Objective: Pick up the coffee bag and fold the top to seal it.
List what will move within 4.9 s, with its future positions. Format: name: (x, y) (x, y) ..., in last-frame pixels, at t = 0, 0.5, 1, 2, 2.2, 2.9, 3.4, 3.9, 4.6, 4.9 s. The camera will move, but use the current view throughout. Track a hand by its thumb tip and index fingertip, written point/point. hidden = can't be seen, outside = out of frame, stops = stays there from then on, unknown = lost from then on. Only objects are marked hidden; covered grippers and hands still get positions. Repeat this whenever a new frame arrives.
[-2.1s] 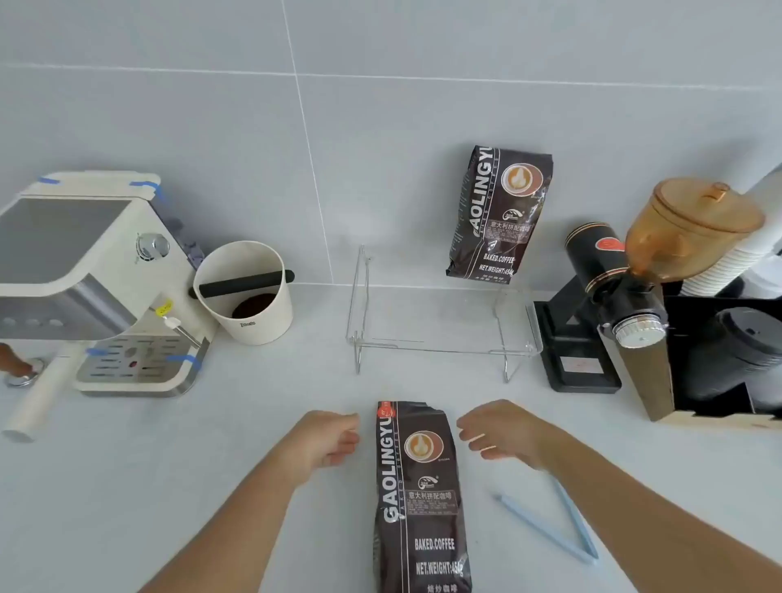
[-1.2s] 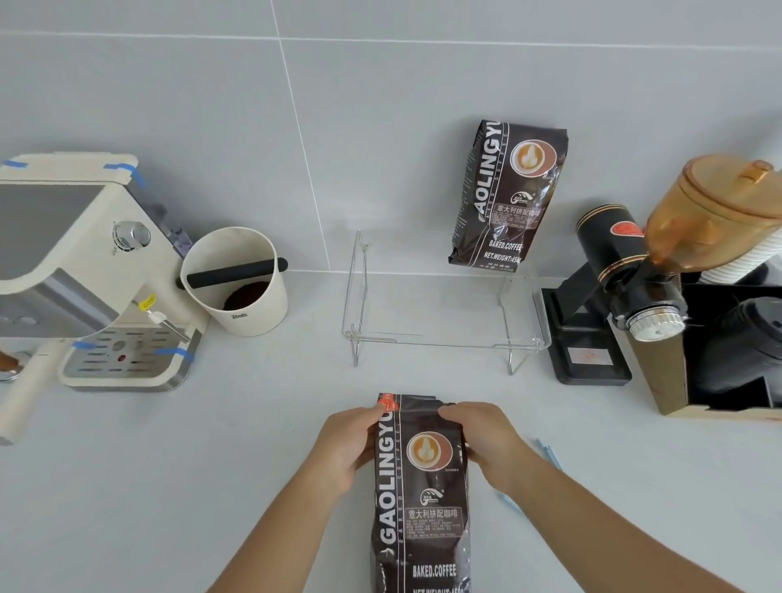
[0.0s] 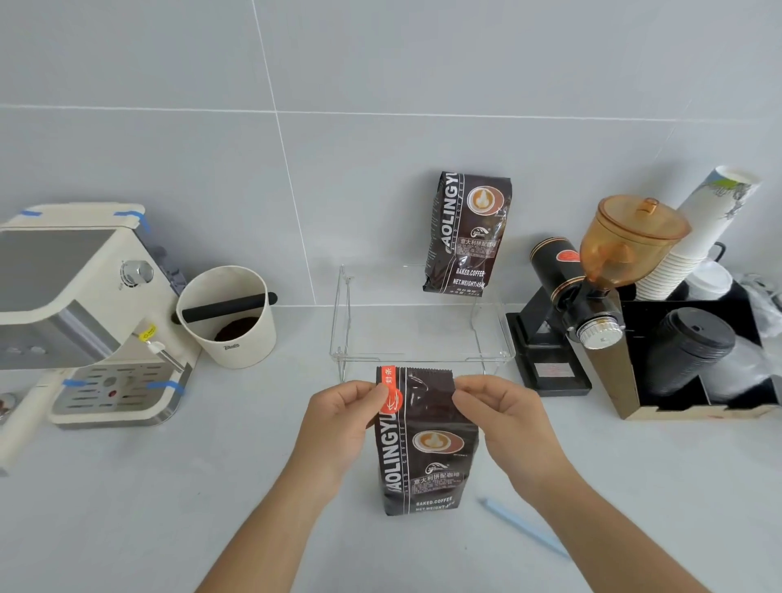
dark brown coffee bag: (424, 446) (425, 441) (424, 456) (427, 471) (426, 474) (424, 475) (423, 477) (427, 477) stops
light blue sealing clip: (529, 529) (529, 529) (529, 529) (529, 529) (529, 529) (529, 529) (529, 529) (529, 529) (529, 529) (548, 537)
left hand: (389, 387)/(396, 397) (386, 387)/(388, 389) (395, 403)/(397, 383) (398, 439)/(410, 414) (397, 437)/(408, 416) (397, 452)/(409, 422) (398, 441)/(407, 433) (394, 440)/(402, 435) (391, 447)/(405, 445) (391, 449)/(408, 444)
right hand: (456, 399)/(449, 389) (453, 389)/(444, 379) (444, 402)/(435, 396) (443, 419)/(428, 425) (436, 447)/(424, 431) (443, 444)/(426, 421) (439, 437)/(428, 437) (463, 433)/(452, 433) (573, 518)/(569, 513) (572, 535)/(570, 545)

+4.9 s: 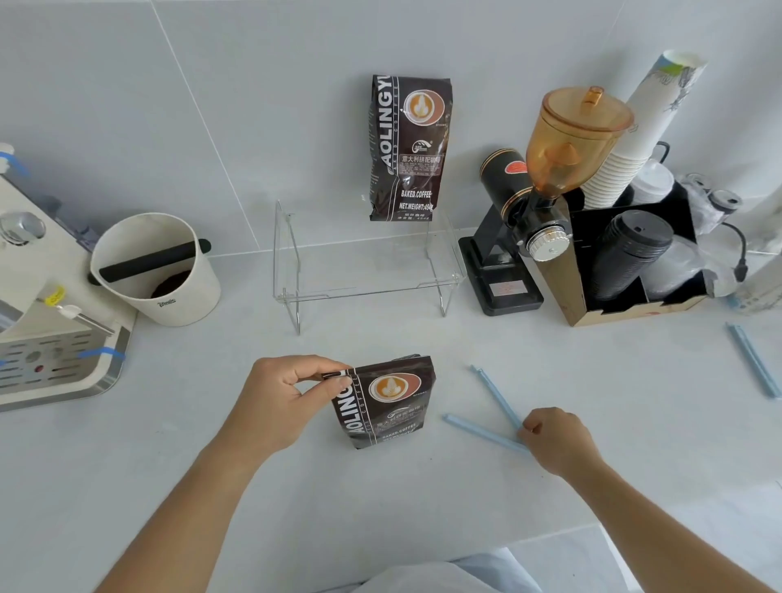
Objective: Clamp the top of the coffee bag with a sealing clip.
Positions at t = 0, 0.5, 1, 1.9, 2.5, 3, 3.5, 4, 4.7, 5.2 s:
light blue sealing clip: (492, 435) (504, 422) (498, 363) (374, 367) (358, 357) (353, 351) (339, 353) (340, 362) (346, 362) (364, 357)
left hand: (343, 380)/(356, 372) (343, 378)/(355, 369) (338, 373)/(334, 363) (327, 364)/(331, 352) (324, 365)/(327, 351) (302, 356)/(312, 343) (321, 369)/(329, 344) (321, 372)/(325, 365) (330, 383)/(331, 363) (364, 425)/(351, 381)
right hand: (526, 433)/(524, 442) (534, 407)/(534, 414) (543, 335)/(538, 344) (425, 329)/(418, 340) (420, 356)/(409, 339) (415, 348)/(406, 337) (415, 347)/(406, 340) (412, 349)/(408, 347) (414, 375)/(397, 345) (415, 416)/(408, 374)

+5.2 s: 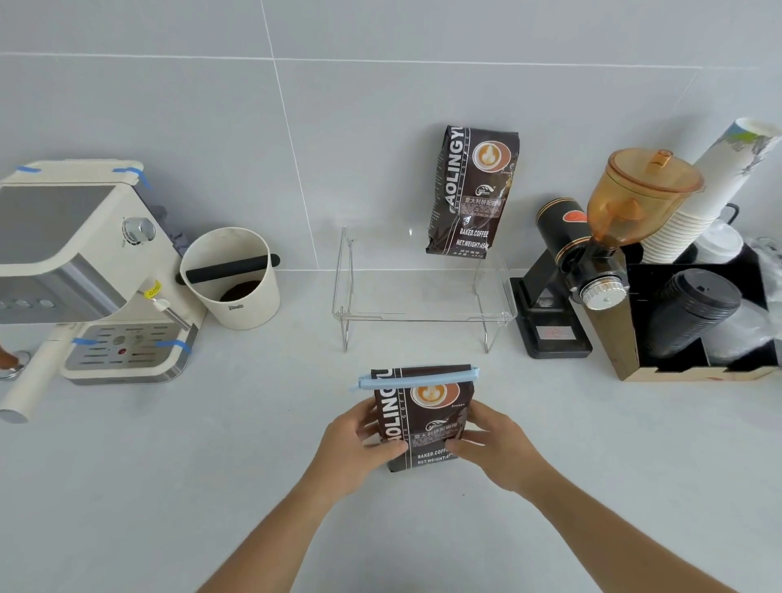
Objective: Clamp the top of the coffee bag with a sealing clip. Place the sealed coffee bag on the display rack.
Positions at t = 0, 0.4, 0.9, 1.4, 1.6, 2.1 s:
dark brown coffee bag: (423, 418) (421, 416) (410, 318) (401, 186) (395, 171) (387, 187)
light blue sealing clip: (419, 379) (418, 377) (402, 268) (395, 110) (390, 102) (380, 134)
left hand: (403, 448)/(395, 403) (404, 448)/(394, 418) (386, 361)/(369, 321) (378, 225)/(362, 188) (376, 199)/(365, 165) (371, 205)/(367, 183)
right hand: (453, 448)/(450, 405) (454, 448)/(445, 406) (442, 354)/(435, 310) (429, 230)/(430, 187) (424, 217)/(418, 183) (408, 216)/(400, 191)

